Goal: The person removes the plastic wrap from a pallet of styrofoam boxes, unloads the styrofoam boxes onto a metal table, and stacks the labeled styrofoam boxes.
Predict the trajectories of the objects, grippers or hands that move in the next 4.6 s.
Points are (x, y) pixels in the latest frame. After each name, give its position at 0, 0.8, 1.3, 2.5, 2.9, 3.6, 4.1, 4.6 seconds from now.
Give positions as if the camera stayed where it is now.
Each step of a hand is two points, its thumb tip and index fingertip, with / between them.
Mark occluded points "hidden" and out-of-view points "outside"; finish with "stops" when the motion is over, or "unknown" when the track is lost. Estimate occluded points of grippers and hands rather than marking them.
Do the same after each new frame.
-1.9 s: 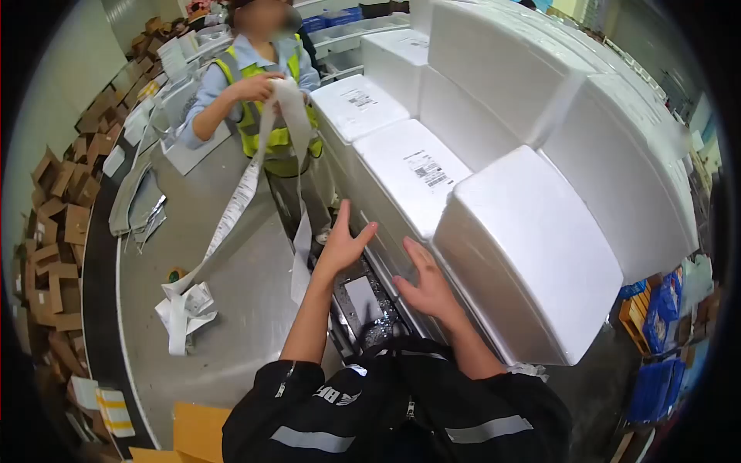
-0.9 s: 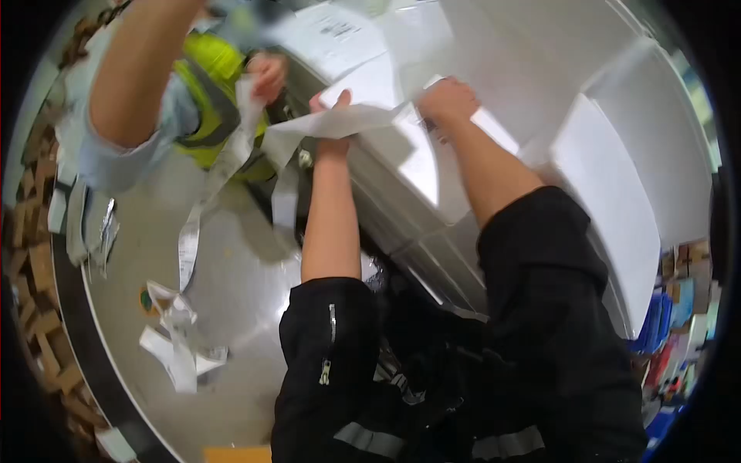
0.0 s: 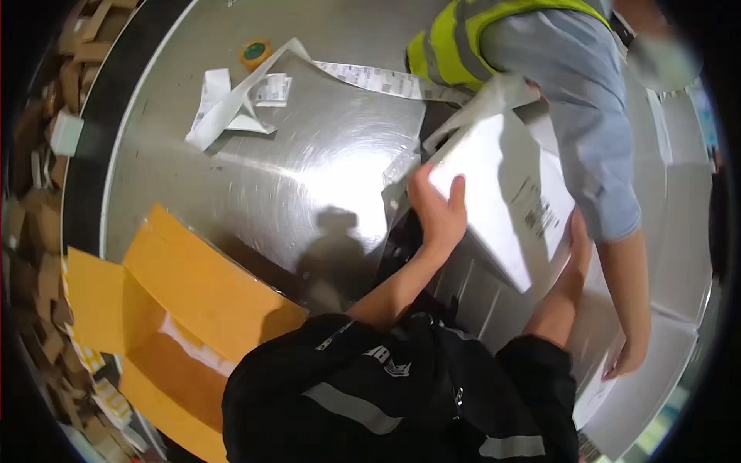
white styrofoam box: (509, 203) (441, 235) (438, 428) (620, 453) stops
white styrofoam box: (596, 365) (596, 365) (596, 365) (596, 365) (645, 350) (526, 259) (209, 171) (68, 282)
left hand: (460, 179)/(428, 161) (413, 308)/(363, 308) (445, 405)/(403, 423) (602, 272)/(613, 233) (673, 315)/(668, 297) (442, 309)/(434, 279) (317, 392)/(253, 404) (422, 314)/(373, 316)
right hand: (579, 195)/(575, 215) (502, 239)/(520, 195) (370, 242)/(361, 207) (606, 265)/(619, 247) (618, 422)/(617, 412) (577, 309)/(580, 273) (263, 258)/(294, 204) (448, 263)/(442, 257)

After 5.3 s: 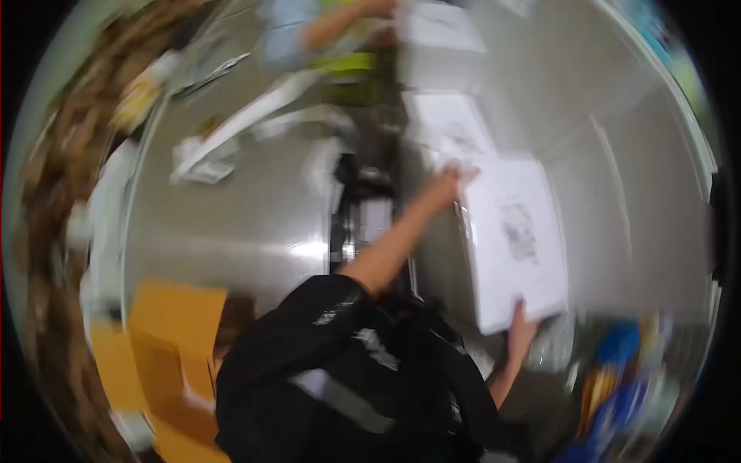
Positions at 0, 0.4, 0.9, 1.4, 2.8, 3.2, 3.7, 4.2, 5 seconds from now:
white styrofoam box: (513, 241) (334, 223) (174, 233) (110, 191) hidden hidden hidden hidden hidden
open yellow cardboard box: (162, 365) (162, 365) (162, 365) (162, 365) (162, 365) (162, 365) (223, 342) (398, 395) (518, 343)
left hand: (472, 179)/(458, 166) (244, 232)/(246, 229) (170, 315)/(150, 309) (168, 272)/(153, 271) (433, 135)/(415, 132) (356, 124)/(326, 119) (246, 306)/(226, 320) (459, 413)/(441, 424) (485, 343)/(489, 353)
right hand: (519, 300)/(529, 296) (414, 255)/(437, 223) (201, 245)/(196, 226) (106, 183)/(103, 179) (475, 212)/(473, 218) (502, 189)/(497, 193) (402, 147)/(395, 148) (374, 220)/(366, 213) (383, 263)/(374, 259)

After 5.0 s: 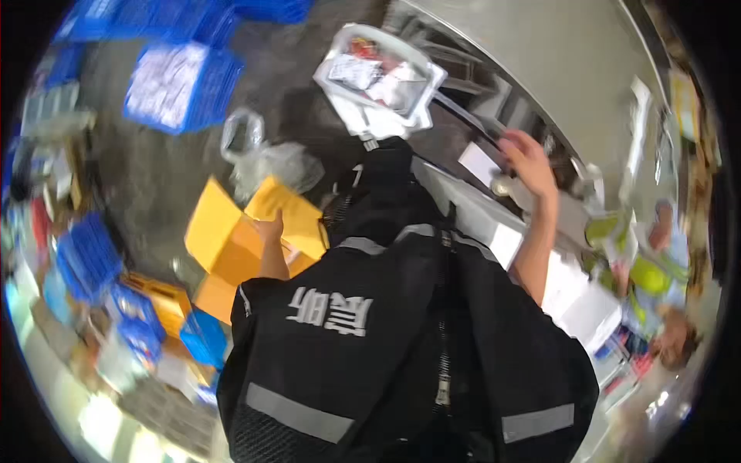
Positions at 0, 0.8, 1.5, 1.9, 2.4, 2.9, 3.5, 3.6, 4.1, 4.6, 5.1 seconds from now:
open yellow cardboard box: (255, 243) (338, 221) stops
white styrofoam box: (509, 249) (511, 266) (569, 240) (612, 129) (592, 51) (603, 40) stops
white styrofoam box: hidden hidden hidden (543, 190) (543, 190) (507, 170) (541, 192) (547, 201) (606, 267) (592, 243) (586, 236)
left hand: (277, 204)/(260, 205) (552, 267)/(557, 253) (621, 223)/(632, 216) (653, 125)/(659, 112) (624, 27)/(616, 18) (504, 159)/(505, 146) (541, 180)/(541, 172) (550, 190)/(551, 179) (610, 279)/(628, 280) (622, 223)/(627, 219) (610, 223)/(625, 220)
right hand: (506, 142)/(506, 133) (500, 281)/(483, 286) (524, 247)/(509, 260) (619, 182)/(601, 210) (628, 115)/(627, 124) (505, 178)/(499, 186) (535, 194)/(526, 199) (536, 200)/(529, 207) (573, 266)/(557, 273) (593, 244)/(587, 242) (559, 218)/(552, 210)

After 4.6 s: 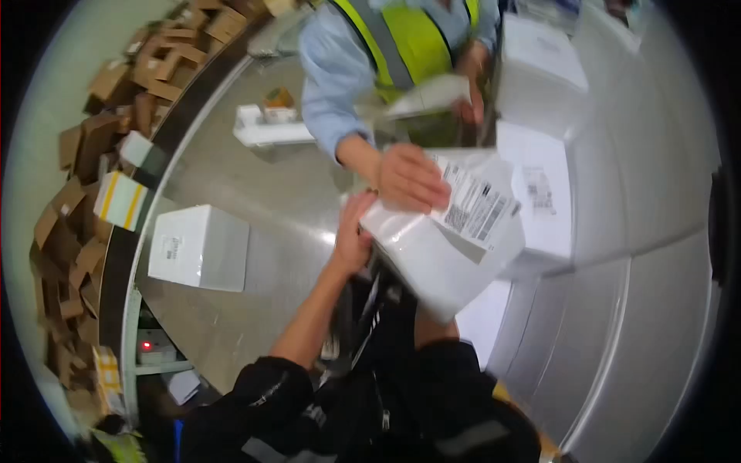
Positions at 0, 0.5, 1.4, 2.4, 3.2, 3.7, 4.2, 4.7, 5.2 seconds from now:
white styrofoam box: (446, 229) (442, 222) (292, 270) hidden hidden hidden hidden hidden hidden
white styrofoam box: (535, 194) (535, 194) (535, 194) (535, 194) (535, 194) (510, 168) (432, 174) (229, 171) (158, 125)
white styrofoam box: (484, 318) (484, 318) (484, 318) (484, 318) (484, 318) (484, 318) (484, 318) (484, 318) (482, 281)
left hand: (377, 226)/(368, 193) (383, 292)/(368, 222) (273, 318)/(234, 299) (175, 214)/(175, 214) (446, 309)/(441, 302) (484, 205)/(473, 199) (424, 260)/(412, 254) (274, 245)/(264, 249) (239, 184)/(240, 182)
right hand: (449, 207)/(451, 199) (437, 247)/(433, 245) (368, 328)/(398, 273) (189, 209)/(191, 211) (486, 340)/(494, 335) (532, 222)/(554, 237) (509, 243)/(529, 226) (309, 220)/(301, 184) (228, 164)/(228, 160)

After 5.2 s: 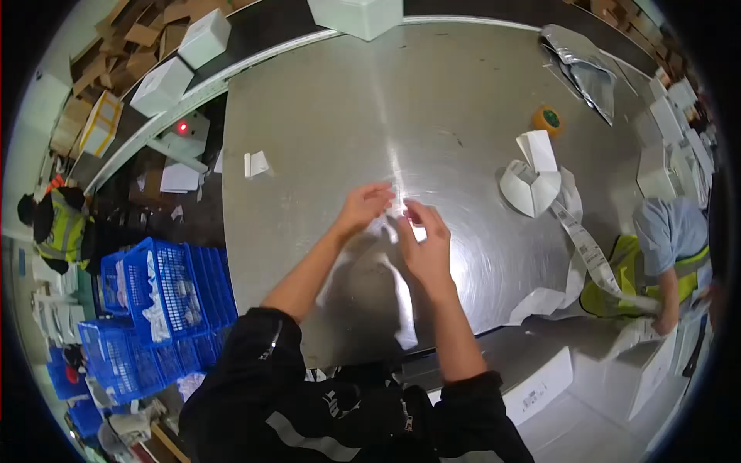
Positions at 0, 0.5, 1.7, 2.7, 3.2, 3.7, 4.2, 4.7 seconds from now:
white styrofoam box: (438, 411) (466, 398) (499, 427) (538, 43) hidden hidden hidden hidden
white styrofoam box: (536, 385) (536, 385) (536, 385) (562, 380) (574, 376) (564, 403) (581, 261) (621, 93)
left hand: (386, 195)/(389, 186) (465, 402)/(468, 392) (423, 446)/(427, 413) (497, 320)/(496, 313) (543, 383)/(544, 359) (517, 404)/(529, 375) (450, 329)/(437, 267) (545, 200)/(546, 190)
right hand: (404, 219)/(408, 205) (451, 411)/(451, 416) outside/(487, 462) (491, 353)/(491, 347) (547, 404)/(548, 408) (515, 433)/(522, 436) (490, 329)/(522, 308) (578, 227)/(580, 222)

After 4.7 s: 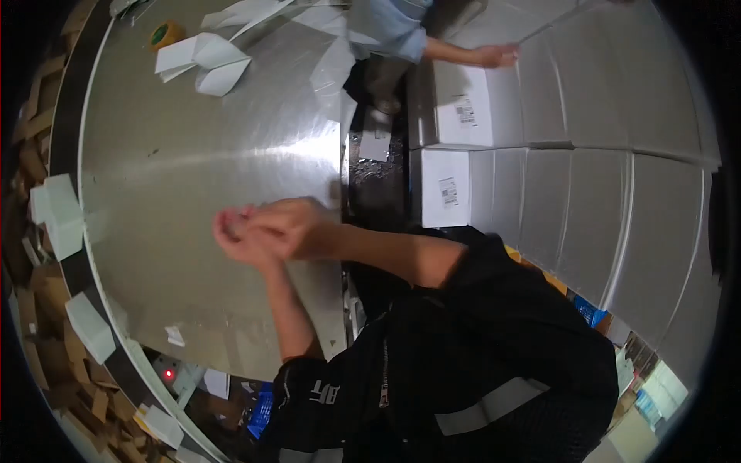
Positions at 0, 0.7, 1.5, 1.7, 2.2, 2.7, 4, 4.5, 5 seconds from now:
white styrofoam box: (461, 104) (473, 104) (537, 272) (414, 337) hidden hidden hidden hidden hidden
white styrofoam box: (446, 188) (446, 188) (446, 188) (446, 188) (468, 176) (450, 172) outside hidden hidden
white styrofoam box: hidden hidden (451, 121) (451, 121) (451, 121) (451, 121) (451, 121) (449, 110) (433, 146)
left hand: (236, 220)/(225, 212) (441, 128)/(434, 124) (509, 336)/(480, 318) (325, 353)/(309, 334) (458, 187)/(446, 184) (438, 179)/(433, 177) (388, 90)/(375, 84) (450, 112)/(431, 107) (439, 157)/(423, 152)
right hand: (256, 237)/(249, 229) (486, 135)/(493, 137) (576, 285)/(574, 255) (384, 255)/(373, 218) (473, 204)/(474, 210) (463, 204)/(478, 196) (438, 100)/(434, 101) (471, 123)/(480, 127) (474, 151)/(474, 143)

